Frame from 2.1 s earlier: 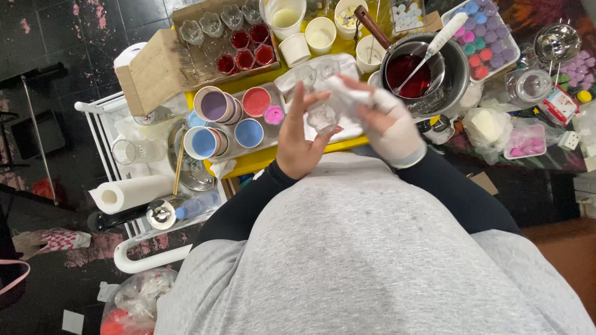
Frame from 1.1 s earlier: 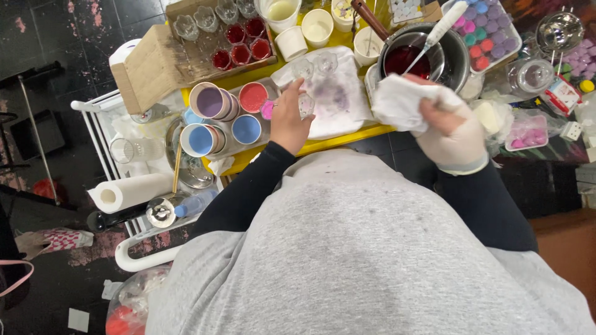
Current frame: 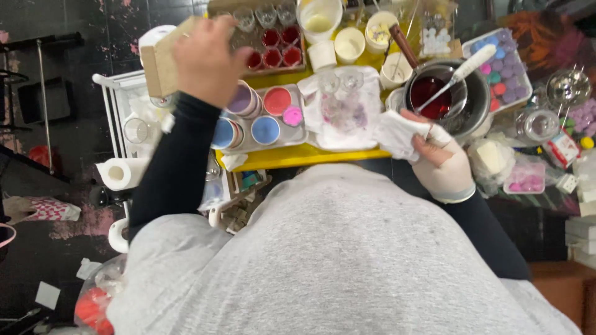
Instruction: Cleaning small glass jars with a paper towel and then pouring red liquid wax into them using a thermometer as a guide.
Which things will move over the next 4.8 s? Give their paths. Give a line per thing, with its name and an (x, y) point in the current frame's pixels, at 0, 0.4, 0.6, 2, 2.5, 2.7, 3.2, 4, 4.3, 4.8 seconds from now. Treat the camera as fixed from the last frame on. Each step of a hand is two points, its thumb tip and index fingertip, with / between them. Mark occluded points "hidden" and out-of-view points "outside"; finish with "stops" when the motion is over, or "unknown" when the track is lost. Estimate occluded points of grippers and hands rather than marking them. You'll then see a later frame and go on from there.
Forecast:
folded white paper towel: (399, 135) (371, 127) (374, 127) (356, 112) (400, 113) (384, 111) (364, 122) (342, 114) (330, 126) (385, 125)
small scalloped glass jar: (210, 18) (198, 17) (203, 15) (341, 114) (349, 124) (339, 110) (353, 125) hidden hidden (309, 107)
left hand: (251, 54)/(235, 26) (226, 32)/(206, 10) (235, 36)/(212, 11) (351, 129)/(350, 97) (354, 145)/(356, 105) (344, 123)/(334, 81) (358, 137)/(355, 104) (328, 118)/(337, 95) (310, 114)/(341, 104) (274, 102)/(319, 87)
right hand: (415, 138)/(402, 114) (385, 130)/(373, 109) (388, 130)/(379, 107) (353, 130)/(358, 109) (397, 123)/(403, 101) (390, 119)/(390, 97) (374, 124)/(363, 98) (355, 134)/(345, 109) (351, 148)/(321, 145) (393, 139)/(387, 121)

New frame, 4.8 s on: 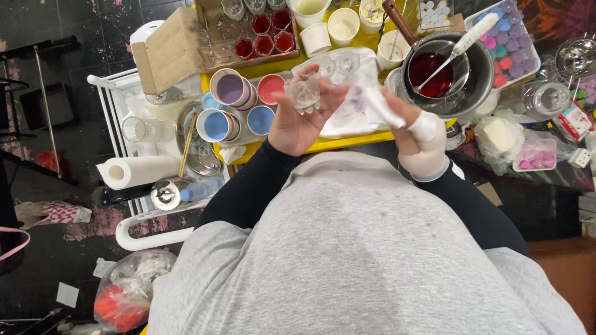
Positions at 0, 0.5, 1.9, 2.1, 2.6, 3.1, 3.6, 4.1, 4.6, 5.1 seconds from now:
folded white paper towel: (384, 107) (358, 98) (381, 75) (334, 100) (370, 116) (337, 107) (380, 104) (342, 125) (360, 100) (363, 106)
small scalloped glass jar: (305, 93) (335, 108) (339, 92) (335, 93) (325, 94) (323, 98) (321, 102) (323, 98) (347, 124) (334, 110)
left hand: (270, 91)/(315, 72) (352, 126)/(335, 82) (316, 86)/(336, 66) (320, 85)/(347, 71) (289, 82)/(334, 65) (306, 98)/(352, 71) (300, 112)/(331, 62) (310, 108)/(327, 65) (363, 144)/(345, 104) (348, 124)/(329, 91)
right hand: (392, 121)/(385, 102) (363, 120)/(355, 84) (383, 104)/(386, 64) (351, 122)/(328, 104) (379, 132)/(363, 107) (354, 134)/(328, 126) (392, 121)/(387, 100) (361, 140)/(332, 140) (370, 109)/(363, 75) (375, 112)/(376, 71)

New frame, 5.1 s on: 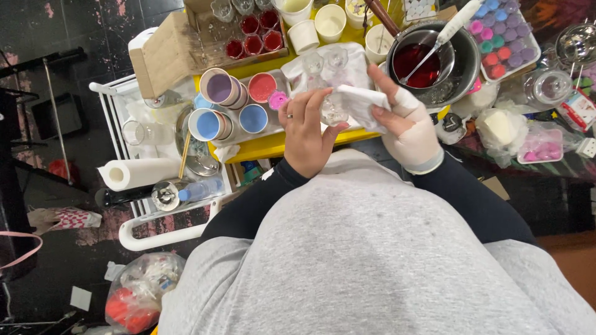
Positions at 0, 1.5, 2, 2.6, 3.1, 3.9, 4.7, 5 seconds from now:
folded white paper towel: (361, 105) (394, 117) (400, 96) (405, 91) (372, 74) (369, 110) (352, 100) (363, 109)
small scalloped glass jar: (332, 110) (329, 75) stops
small scalloped glass jar: (223, 10) (223, 10) outside outside (330, 47) (351, 73) (342, 90) (338, 88)
left hand: (347, 124)/(327, 91) (264, 73)/(238, 55) (240, 23)/(221, 10) (248, 3)/outside (342, 90)/(329, 52) (340, 84)/(344, 68) (364, 122)/(336, 65) (364, 127)/(354, 83)
right hand: (374, 110)/(373, 70) (411, 126)/(415, 87) (413, 104)/(422, 70) (417, 95)/(421, 61) (386, 79)/(386, 43) (389, 120)/(368, 105) (367, 96)/(347, 70) (375, 96)/(356, 77)

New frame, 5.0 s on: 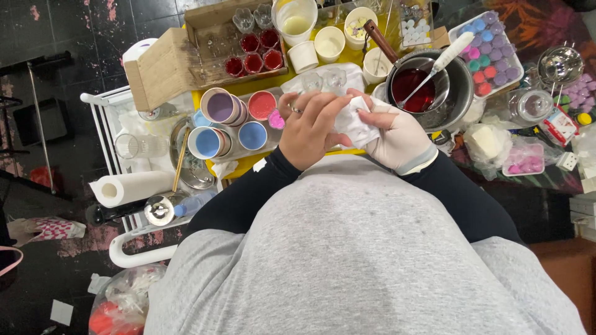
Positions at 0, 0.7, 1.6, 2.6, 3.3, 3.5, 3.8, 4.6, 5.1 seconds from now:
folded white paper towel: (355, 123) (387, 85) (341, 138) (322, 126) (320, 121) (328, 140) (356, 103) (348, 95) (373, 128)
small scalloped glass jar: (325, 112) (316, 107) (316, 106) (320, 103) (319, 101) (308, 106) (331, 116) (336, 123) (316, 113)
left hand: (355, 142)/(345, 99) (312, 128)/(315, 83) (305, 114)/(322, 83) (291, 98)/(330, 76) (290, 98)/(325, 75) (281, 97)/(324, 75) (346, 140)/(331, 77) (352, 132)/(326, 81) (328, 118)/(300, 77)
right hand: (367, 111)/(348, 91) (396, 101)/(416, 55) (359, 153)/(342, 146) (336, 146)/(319, 146) (336, 144)/(316, 133) (349, 149)/(334, 149) (367, 100)/(374, 52) (360, 108)/(349, 70) (388, 131)/(365, 102)

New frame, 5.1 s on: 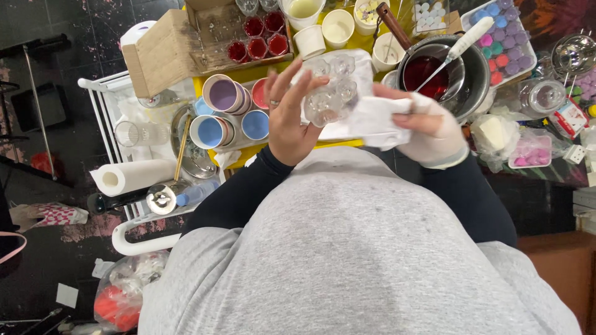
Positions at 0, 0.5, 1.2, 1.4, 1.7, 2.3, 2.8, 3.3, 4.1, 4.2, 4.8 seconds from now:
folded white paper towel: (380, 122) (419, 113) (411, 114) (387, 118) (325, 132) (266, 155) (262, 142) hidden hidden hidden hidden
small scalloped glass jar: (322, 106) (331, 112) (343, 107) (322, 117) stops
white-handled thermometer with metal probe: (452, 55) (452, 55) (452, 55) (452, 55) (452, 55) (452, 55) (452, 55) (452, 55) (432, 60) (422, 64) (439, 56)
left hand: (334, 111)/(305, 68) (329, 126)/(329, 80) (346, 127)/(349, 83) (350, 123)/(348, 90) (328, 138)/(325, 123) (265, 159)/(264, 151) (288, 149)/(275, 141) (287, 139)/(282, 140) (297, 130)/(292, 131) (296, 127)/(292, 129) (328, 109)/(326, 109)
right hand: (395, 125)/(373, 95) (441, 119)/(432, 78) (428, 115)/(415, 82) (403, 117)/(395, 101) (346, 136)/(334, 125) (347, 141)/(323, 121) (429, 104)/(413, 90) (471, 52)/(482, 37) (470, 48)/(468, 47) (463, 53)/(462, 51) (456, 58)/(472, 45)

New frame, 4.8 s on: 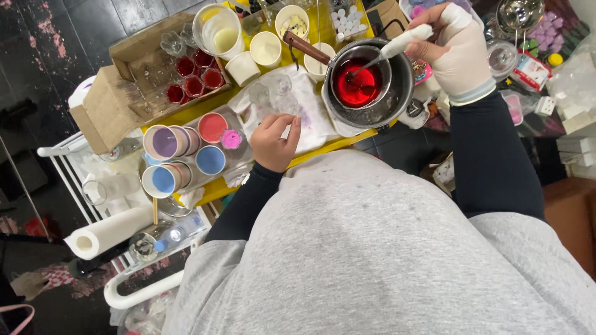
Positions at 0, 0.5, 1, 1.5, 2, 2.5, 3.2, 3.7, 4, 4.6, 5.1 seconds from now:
small scalloped glass jar: (292, 131) (292, 131) (292, 131) (296, 133) (290, 140) (308, 121) (379, 89) (385, 91) (362, 101) (343, 104) (358, 94)
white-handled thermometer with metal probe: (384, 54) (419, 57) (407, 49) (407, 51) (401, 63) (398, 68) (453, 55) (463, 82) (438, 56) (403, 69) (431, 57)
left hand: (297, 119)/(296, 120) (310, 124)/(308, 127) (295, 142)/(274, 135) (310, 144)/(280, 129) (299, 143)/(276, 133) (309, 130)/(287, 100) (362, 107)/(359, 69) (368, 109)/(361, 70) (351, 116)/(339, 81) (338, 119)/(321, 86) (348, 110)/(342, 72)
right hand: (406, 45)/(417, 30) (419, 37)/(437, 31) (418, 33)/(426, 25) (425, 34)/(428, 26) (413, 36)/(418, 34) (415, 36)/(418, 37) (470, 19)/(475, 20) (453, 78)/(468, 71) (465, 31)/(470, 31) (418, 42)/(422, 42) (455, 22)/(459, 23)

